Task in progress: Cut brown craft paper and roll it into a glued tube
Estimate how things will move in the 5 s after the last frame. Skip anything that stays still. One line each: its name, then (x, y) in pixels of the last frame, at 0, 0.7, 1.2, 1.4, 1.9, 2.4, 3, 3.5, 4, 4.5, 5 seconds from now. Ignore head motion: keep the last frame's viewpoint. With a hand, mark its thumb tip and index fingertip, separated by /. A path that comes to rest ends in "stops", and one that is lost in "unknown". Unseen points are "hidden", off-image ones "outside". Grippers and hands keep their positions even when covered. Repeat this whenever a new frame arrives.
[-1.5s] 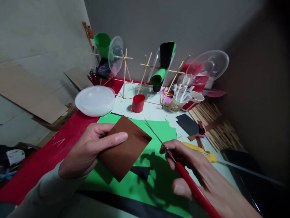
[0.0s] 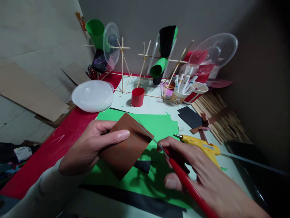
brown craft paper piece: (126, 145) (125, 145) (124, 144) (124, 130) (157, 150) (148, 169) (144, 162) (128, 155) (123, 152) (126, 154) (125, 153)
red-handled scissors: (174, 165) (171, 159) (171, 160) (174, 154) (187, 141) (174, 149) (184, 143) (196, 147) (177, 169) stops
left hand: (132, 132)/(137, 129) (133, 131)/(137, 129) (132, 129)/(135, 129) (126, 127)/(130, 128) (146, 152)/(161, 149) (151, 149)/(147, 138) (147, 143)/(144, 147) (135, 135)/(136, 129) (130, 130)/(133, 123) (133, 132)/(136, 126) (132, 132)/(136, 125)
right hand: (157, 174)/(158, 155) (153, 162)/(157, 154) (156, 163)/(160, 158) (157, 156)/(161, 150) (165, 148)/(167, 137) (167, 170)/(165, 144) (159, 159)/(165, 136) (172, 149)/(174, 152) (153, 175)/(169, 171) (151, 174)/(159, 164) (154, 175)/(155, 159)

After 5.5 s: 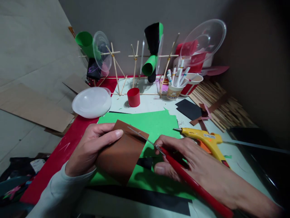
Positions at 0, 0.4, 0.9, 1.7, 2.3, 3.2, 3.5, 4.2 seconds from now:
brown craft paper piece: (122, 152) (122, 152) (122, 153) (129, 159) (130, 162) (116, 129) (111, 129) (130, 141)
red-handled scissors: (172, 161) (172, 161) (170, 160) (169, 164) (170, 164) (161, 125) (156, 117) (156, 117)
left hand: (128, 132)/(131, 126) (127, 131)/(131, 126) (130, 132)/(133, 130) (137, 139)/(140, 140) (140, 141)/(135, 151) (115, 117)/(116, 112) (113, 116)/(112, 108) (130, 125)/(132, 127)
right hand: (150, 162)/(156, 158) (148, 160)/(164, 165) (148, 163)/(168, 170) (144, 166)/(164, 167) (146, 161)/(168, 170) (163, 133)/(162, 127) (165, 127)/(157, 122) (153, 132)/(152, 133)

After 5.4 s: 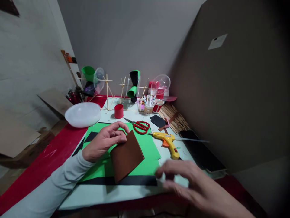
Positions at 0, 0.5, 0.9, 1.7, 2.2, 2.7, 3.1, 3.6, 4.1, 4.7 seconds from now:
brown craft paper piece: (127, 156) (124, 137) (123, 140) (121, 145) (129, 126) (128, 125) (127, 122) (125, 127) (124, 130) (125, 129)
left hand: (130, 135)/(128, 132) (127, 122)/(123, 121) (130, 126)/(126, 127) (124, 122)/(121, 136) (119, 120)/(133, 125) (119, 120)/(129, 120) (121, 120)/(128, 117) (117, 127)/(125, 119) (120, 126)/(128, 122) (121, 128)/(131, 128)

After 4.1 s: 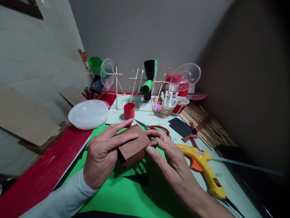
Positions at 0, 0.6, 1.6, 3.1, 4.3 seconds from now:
brown craft paper piece: (134, 146) (135, 144) (149, 137) (146, 139) (144, 143)
left hand: (127, 138)/(140, 134) (129, 142)/(145, 145) (142, 148)/(136, 131) (140, 146)/(143, 151) (137, 146)/(140, 151)
right hand: (147, 146)/(144, 155) (145, 148)/(150, 151) (151, 146)/(150, 142) (143, 149)/(142, 140) (145, 153)/(141, 143)

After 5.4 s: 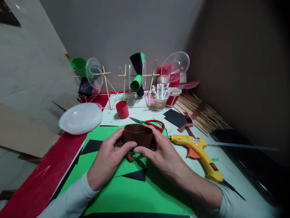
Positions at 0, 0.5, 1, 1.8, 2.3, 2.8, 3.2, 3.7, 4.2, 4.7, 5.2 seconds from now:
brown craft paper piece: (138, 137) (132, 136) (134, 139) (138, 128) (137, 129) (137, 130) (141, 134) (145, 143) (135, 130) (136, 130) (137, 132)
left hand: (139, 140)/(137, 130) (138, 137)/(134, 130) (137, 139)/(133, 131) (138, 143)/(135, 151) (139, 142)/(138, 151) (138, 141)/(137, 152) (132, 145)/(133, 147) (135, 150)/(136, 155) (131, 144)/(129, 156) (131, 138)/(130, 150) (131, 140)/(132, 150)
right hand: (133, 148)/(135, 131) (144, 132)/(138, 123) (143, 133)/(140, 139) (152, 124)/(148, 130) (151, 128)/(150, 135) (152, 128)/(150, 134) (132, 154)/(146, 111) (128, 169)/(131, 130) (154, 122)/(148, 126) (146, 127)/(153, 140) (146, 127)/(152, 140)

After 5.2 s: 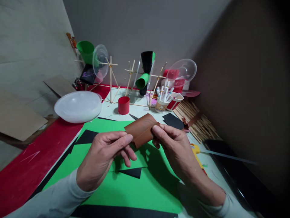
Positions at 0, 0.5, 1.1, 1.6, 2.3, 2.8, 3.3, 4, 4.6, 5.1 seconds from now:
brown craft paper piece: (141, 130) (141, 129) (140, 129) (135, 124) (121, 114) (143, 160) (133, 168) (147, 133) (136, 139) (135, 137)
left hand: (135, 137)/(135, 147) (142, 141)/(135, 146) (139, 142)/(131, 141) (130, 129)/(123, 133) (116, 119)/(112, 123) (132, 149)/(133, 152) (129, 151)/(135, 149) (140, 142)/(140, 136) (139, 143)/(138, 146) (138, 141)/(137, 141)
right hand: (151, 127)/(154, 140) (151, 129)/(153, 141) (147, 133)/(145, 140) (166, 119)/(157, 124) (155, 126)/(146, 132) (145, 138)/(142, 130) (132, 160)/(136, 163) (161, 131)/(159, 140) (145, 141)/(146, 147) (144, 142)/(144, 147)

